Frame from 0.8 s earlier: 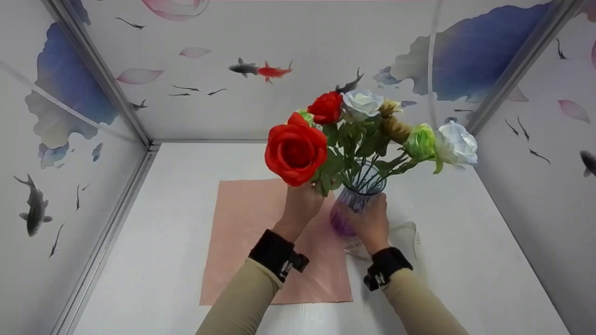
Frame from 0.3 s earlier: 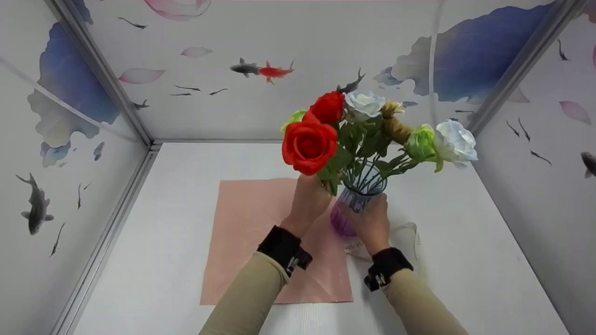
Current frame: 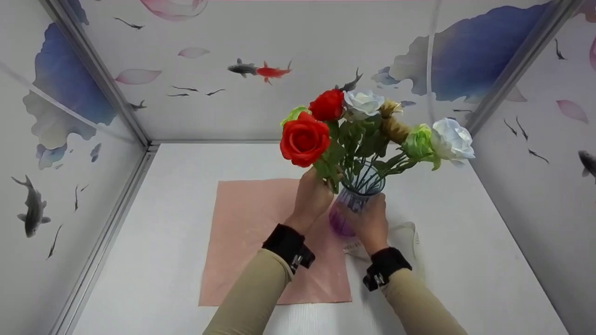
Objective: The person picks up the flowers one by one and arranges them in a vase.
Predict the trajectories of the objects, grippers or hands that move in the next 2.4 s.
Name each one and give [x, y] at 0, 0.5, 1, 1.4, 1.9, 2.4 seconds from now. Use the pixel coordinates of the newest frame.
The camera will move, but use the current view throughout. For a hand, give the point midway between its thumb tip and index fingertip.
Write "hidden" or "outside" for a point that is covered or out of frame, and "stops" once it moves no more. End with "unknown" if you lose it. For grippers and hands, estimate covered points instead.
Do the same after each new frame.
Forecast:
large red rose with leafy stem: [305, 142] [308, 128] [305, 120] [297, 134] [302, 129] hidden

